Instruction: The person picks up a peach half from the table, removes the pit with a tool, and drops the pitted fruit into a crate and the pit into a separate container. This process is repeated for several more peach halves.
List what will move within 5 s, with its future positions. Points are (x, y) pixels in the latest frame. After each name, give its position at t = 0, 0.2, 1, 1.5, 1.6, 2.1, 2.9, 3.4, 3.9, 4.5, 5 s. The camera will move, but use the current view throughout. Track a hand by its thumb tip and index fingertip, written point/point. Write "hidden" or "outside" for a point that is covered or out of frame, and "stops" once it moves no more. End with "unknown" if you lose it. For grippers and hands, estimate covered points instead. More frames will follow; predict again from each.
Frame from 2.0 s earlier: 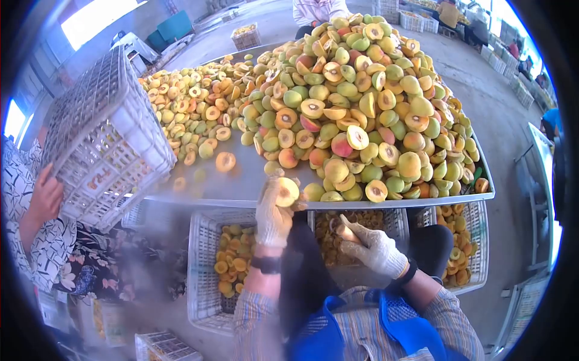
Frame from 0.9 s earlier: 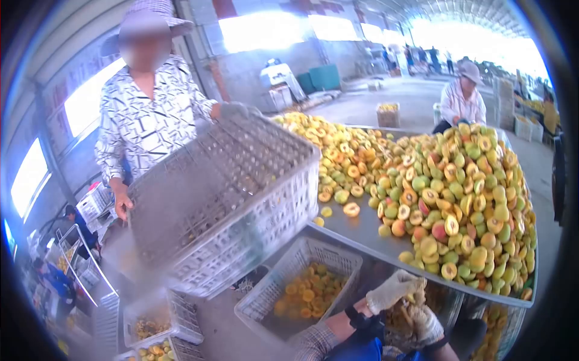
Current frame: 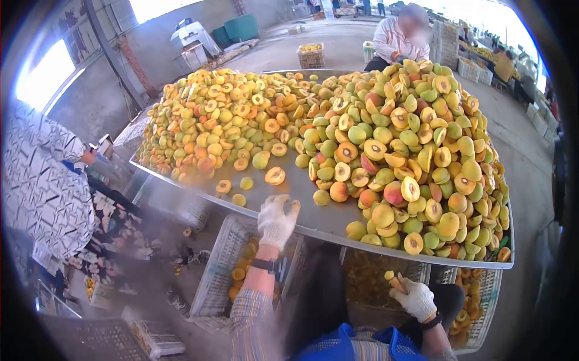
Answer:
wooden-handled pitting tool: (395, 282) (390, 281) (371, 255) (366, 256) (364, 260) (361, 274) (365, 290) (360, 306) (389, 291) (370, 297) (406, 274)
large orange peach half: (275, 176) (277, 174) (324, 215) (351, 250) (351, 254) (351, 269) (355, 284) (365, 300) (279, 262) hidden hidden
red-orange peach half: (339, 191) (339, 191) (339, 191) (339, 191) (339, 191) (339, 191) (339, 191) (339, 191) (339, 191) (345, 200) (363, 260)
left hand: (294, 203)/(285, 198) (277, 175)/(270, 167) (310, 202)/(323, 201) (333, 240)/(350, 229) (338, 244)/(352, 234) (332, 250)/(347, 250) (343, 274)/(354, 268) (363, 291)/(374, 293) (277, 245)/(271, 240) (349, 207)/(339, 195) (372, 276)/(371, 244)
right hand: (392, 293)/(401, 276) (387, 291)/(397, 273) (364, 269)/(374, 242) (364, 269)/(372, 249) (363, 272)/(371, 253) (358, 286)/(365, 267) (363, 304)/(370, 287) (363, 313)/(354, 308) (381, 301)/(384, 292) (366, 306)/(371, 288) (390, 292)/(399, 269)

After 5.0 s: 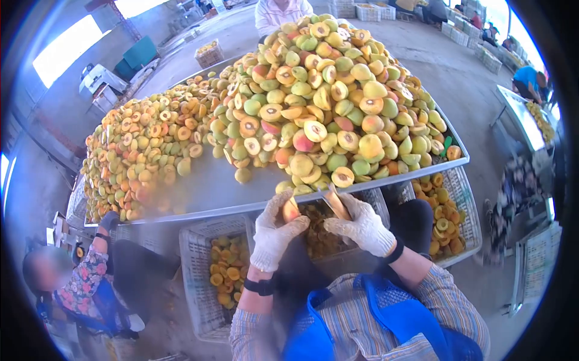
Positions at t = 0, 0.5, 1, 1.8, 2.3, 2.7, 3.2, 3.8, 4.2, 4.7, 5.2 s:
wooden-handled pitting tool: (336, 204) (330, 223) (364, 211) (335, 240) (330, 249) (336, 264) (352, 226) (330, 221) (306, 220) (316, 232) (322, 243)
red-orange peach half: (289, 209) (325, 239) (309, 235) (321, 235) (321, 240) (320, 250) hidden hidden hidden hidden hidden
small yellow-green peach half: (243, 176) (243, 176) (243, 176) (243, 176) (243, 176) (243, 176) (243, 176) (245, 175) (285, 214) (303, 230) (311, 239)
left hand: (303, 219)/(289, 192) (338, 251)/(329, 226) (289, 222)/(308, 209) (296, 221)/(317, 215) (297, 219)/(320, 222) (308, 229)/(326, 249) (225, 217)/(220, 217) (253, 179)/(251, 172) (262, 203)/(287, 198) (279, 214)/(306, 211) (293, 217)/(316, 226)
right hand: (325, 226)/(329, 203) (328, 247)/(320, 218) (360, 225)/(366, 197) (339, 250)/(335, 236) (336, 255)/(330, 257) (337, 252)/(331, 272) (352, 233)/(353, 221) (328, 233)/(326, 214) (312, 230)/(311, 207) (319, 243)/(319, 225) (323, 255)/(321, 241)

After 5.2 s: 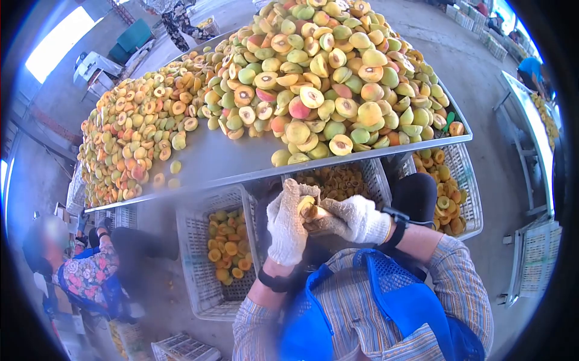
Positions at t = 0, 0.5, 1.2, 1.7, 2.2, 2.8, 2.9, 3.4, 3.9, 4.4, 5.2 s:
wooden-handled pitting tool: (318, 213) (318, 205) (315, 215) (315, 210) (327, 212) (337, 214) (336, 202) (309, 193) (325, 207) (321, 207) (316, 213)
small yellow-green peach half: (307, 208) (294, 202) (300, 209) (296, 201) hidden hidden hidden hidden hidden hidden hidden
yellow-green peach half: (280, 158) (280, 158) (280, 158) (280, 158) (280, 158) (263, 159) (259, 160) (288, 189) (310, 203) (308, 201) (304, 201)
left hand: (287, 184)/(312, 194) (260, 189)/(291, 184) (263, 195)/(298, 191) (257, 182)/(288, 190) (232, 191)/(220, 188) (275, 156)/(271, 152) (258, 156)/(253, 150) (268, 182)/(282, 168) (291, 191)/(307, 184) (278, 178)/(306, 186) (280, 175)/(305, 189)
right hand: (320, 226)/(318, 211) (324, 217)/(321, 191) (317, 226)/(315, 208) (319, 221)/(316, 208) (350, 219)/(349, 209) (338, 225)/(334, 209) (334, 213)/(335, 194) (311, 209)/(309, 177) (326, 224)/(322, 201) (322, 226)/(321, 207) (322, 226)/(319, 215)

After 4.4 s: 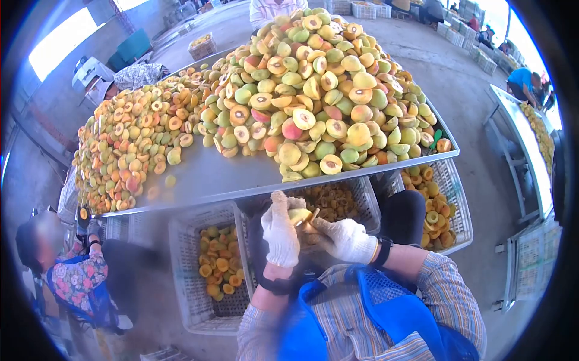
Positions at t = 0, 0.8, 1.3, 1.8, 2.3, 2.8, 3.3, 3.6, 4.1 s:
wooden-handled pitting tool: (312, 223) (307, 228) (317, 215) (325, 229) (316, 203) (310, 217) (316, 222) (305, 218) (305, 229)
yellow-green peach half: (299, 217) (295, 216) (239, 202) hidden hidden hidden hidden hidden hidden
blushed yellow peach half: (289, 154) (289, 154) (289, 154) (291, 151) (264, 185) (295, 212) (310, 212) (295, 205) (280, 216)
left hand: (272, 194)/(297, 203) (274, 190)/(297, 204) (209, 193)/(232, 190) (300, 160)/(279, 143) (238, 175)/(259, 164) (272, 201)/(292, 189) (295, 199)/(304, 199) (269, 195)/(292, 191) (242, 192)/(272, 206)
right hand: (313, 241)/(312, 223) (313, 240)/(309, 230) (319, 227)/(317, 207) (327, 243)/(322, 229) (315, 218)/(314, 202) (313, 233)/(311, 199) (321, 234)/(317, 213) (308, 226)/(306, 218) (317, 230)/(308, 237)

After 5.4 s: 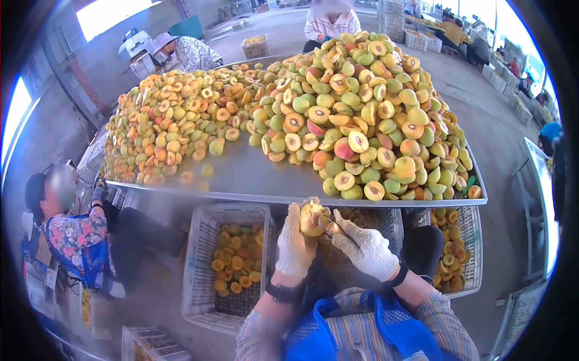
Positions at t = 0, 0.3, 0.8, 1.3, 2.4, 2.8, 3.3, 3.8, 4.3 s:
wooden-handled pitting tool: (331, 227) (340, 234) (350, 235) (354, 244) (357, 233) (349, 233) (349, 237) (347, 241) (351, 247)
greenish-yellow peach half: (314, 219) (329, 231) (340, 225) (346, 233) (320, 223) (337, 226) (339, 231) (343, 229) (355, 238)
left hand: (290, 207)/(312, 201) (308, 218)/(325, 212) (330, 225)/(336, 216) (332, 224)/(338, 215) (302, 204)/(325, 207) (319, 214)/(328, 210) (321, 214)/(339, 214) (313, 207)/(341, 219) (347, 214)/(358, 233)
right hand: (335, 244)/(338, 214) (344, 245)/(345, 219) (353, 243)/(352, 237) (350, 245)/(349, 236) (352, 245)/(358, 229) (353, 245)/(355, 224) (352, 249)/(353, 228) (345, 257)/(346, 237) (356, 251)/(345, 244)

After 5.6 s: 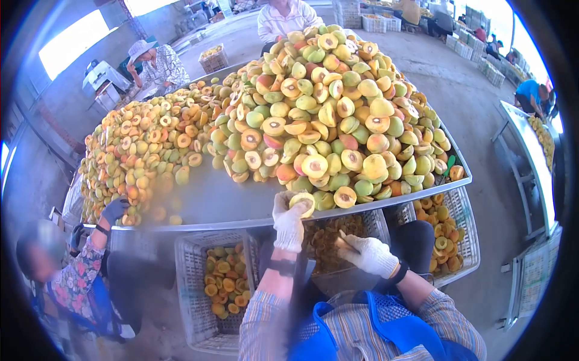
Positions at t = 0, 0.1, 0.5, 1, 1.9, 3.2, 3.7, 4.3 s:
wooden-handled pitting tool: (343, 243) (337, 239) (318, 246) (326, 254) (319, 266) (332, 244) (326, 249) (331, 266)
yellow peach half: (302, 205) (291, 217) (304, 244) (313, 254) (314, 261) hidden hidden hidden
pale cream-fleshed peach half: (314, 166) (314, 166) (314, 166) (314, 166) (314, 166) (283, 218) (315, 254) (331, 268)
left hand: (304, 199)/(299, 195) (285, 206)/(289, 203) (283, 233)/(297, 224) (290, 239)/(307, 235) (284, 227)/(312, 256) (264, 209)/(286, 201) (290, 234)/(312, 227) (321, 237)/(336, 248)
right hand: (340, 257)/(340, 237) (336, 254)/(338, 234) (322, 258)/(322, 235) (327, 268)/(326, 251) (329, 268)/(316, 275) (332, 259)/(334, 230) (331, 261)/(331, 239) (339, 271)/(325, 271)

